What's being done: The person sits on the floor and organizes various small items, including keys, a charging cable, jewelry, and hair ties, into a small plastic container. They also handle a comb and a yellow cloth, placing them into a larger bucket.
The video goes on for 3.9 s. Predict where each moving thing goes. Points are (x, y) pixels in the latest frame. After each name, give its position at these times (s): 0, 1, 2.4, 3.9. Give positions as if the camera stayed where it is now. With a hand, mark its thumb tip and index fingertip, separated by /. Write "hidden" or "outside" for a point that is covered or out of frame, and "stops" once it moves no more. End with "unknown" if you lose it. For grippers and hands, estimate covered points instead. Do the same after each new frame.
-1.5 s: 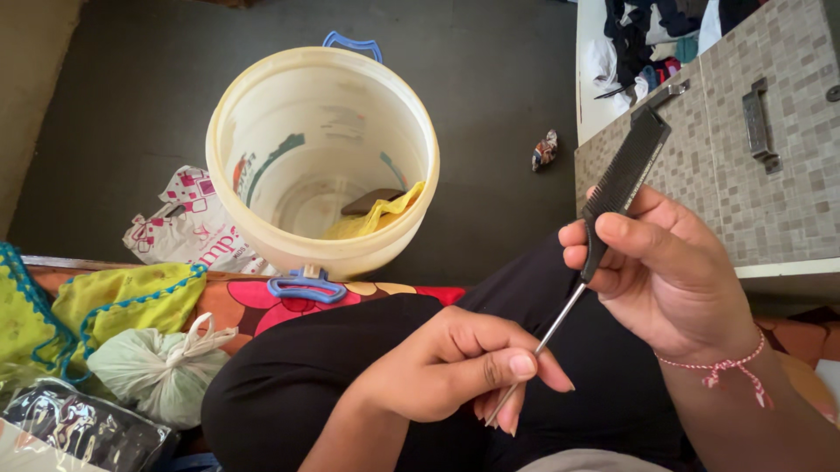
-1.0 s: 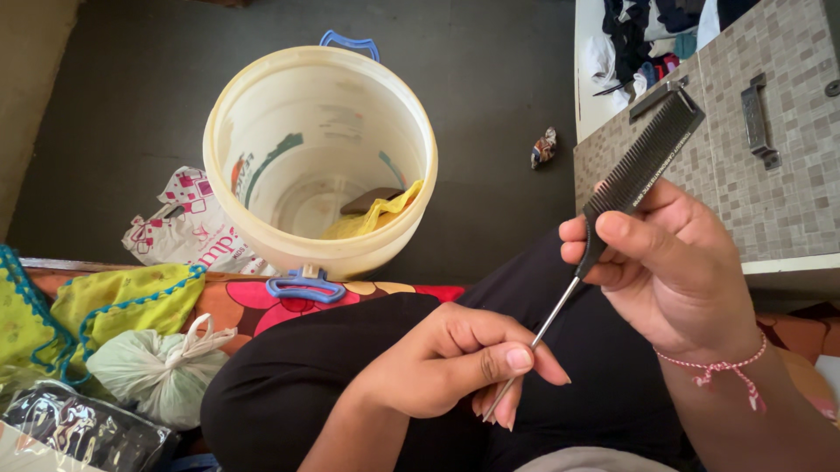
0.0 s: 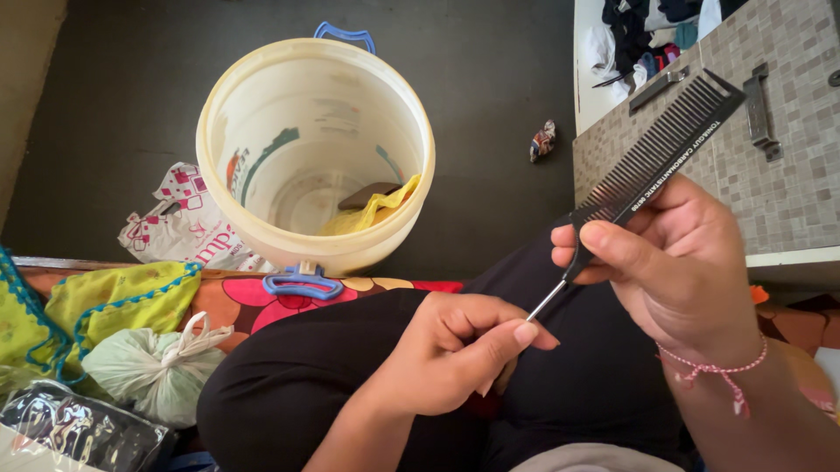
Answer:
black tail comb: (604, 216) (604, 206) (552, 197) (453, 239)
left hand: (525, 330)/(545, 349) (534, 317)/(560, 337) (533, 306)/(519, 279) (482, 295)/(498, 296)
right hand: (604, 225)/(600, 198) (610, 232)/(571, 189) (548, 264)/(594, 280) (527, 337)/(513, 349)

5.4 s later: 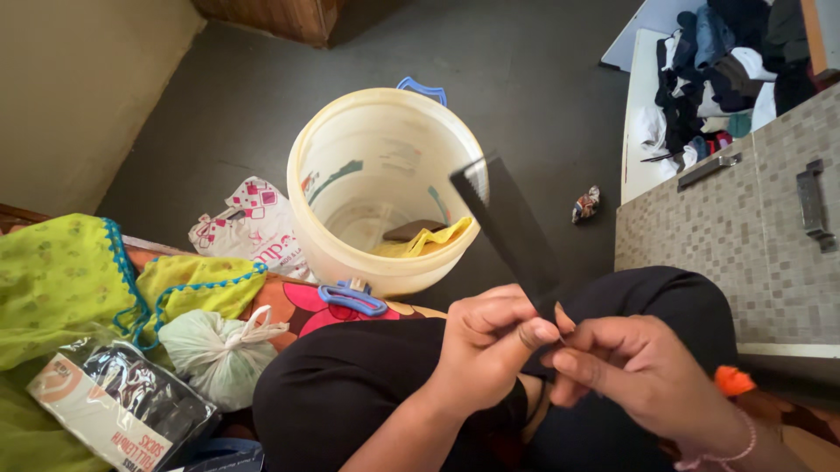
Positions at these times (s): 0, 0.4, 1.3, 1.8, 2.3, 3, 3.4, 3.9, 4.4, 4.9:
black tail comb: (532, 275) (573, 297) (592, 294) (590, 295) (605, 311) (597, 297) (588, 295) (595, 292) (587, 284) (474, 224)
left hand: (551, 329)/(556, 331) (573, 351)/(584, 353) (575, 371)/(582, 377) (572, 366)/(579, 371) (576, 357)/(574, 352) (551, 328)/(560, 316) (536, 309)/(545, 296) (539, 304)/(539, 286) (528, 294)/(530, 274) (498, 269)/(509, 266)
right hand: (569, 362)/(558, 365) (602, 299)/(587, 266) (596, 316)/(600, 294) (591, 317)/(607, 300) (618, 259)/(635, 248) (683, 238)/(650, 241) (778, 234)/(716, 205) (764, 244)/(704, 208) (688, 218)/(652, 193) (554, 317)/(536, 309)

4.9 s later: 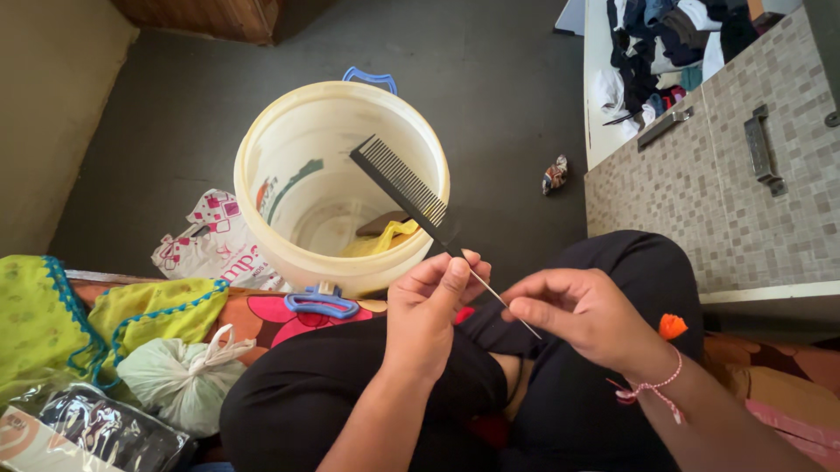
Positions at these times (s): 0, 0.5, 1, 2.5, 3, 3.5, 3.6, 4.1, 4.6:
black tail comb: (430, 223) (438, 217) (623, 146) hidden hidden hidden hidden hidden hidden
white plastic bucket with blue handles: (343, 187) (343, 187) (343, 187) (343, 187) (364, 180) (388, 137) (360, 129) (198, 188) (198, 188)
left hand: (459, 265)/(471, 260) (470, 268)/(486, 268) (449, 278)/(450, 257) (397, 213)/(377, 193) (178, 272)/(163, 274) (182, 266)/(169, 269) (185, 266)/(171, 270) (195, 251)/(185, 255) (176, 236)/(166, 239)
right hand: (520, 306)/(503, 300) (501, 304)/(501, 305) (627, 240)/(619, 237) (494, 151)/(514, 148) (457, 224)/(446, 217) (482, 172)/(472, 162) (450, 155)/(438, 144) (269, 147)/(281, 150) (371, 258)/(367, 256)

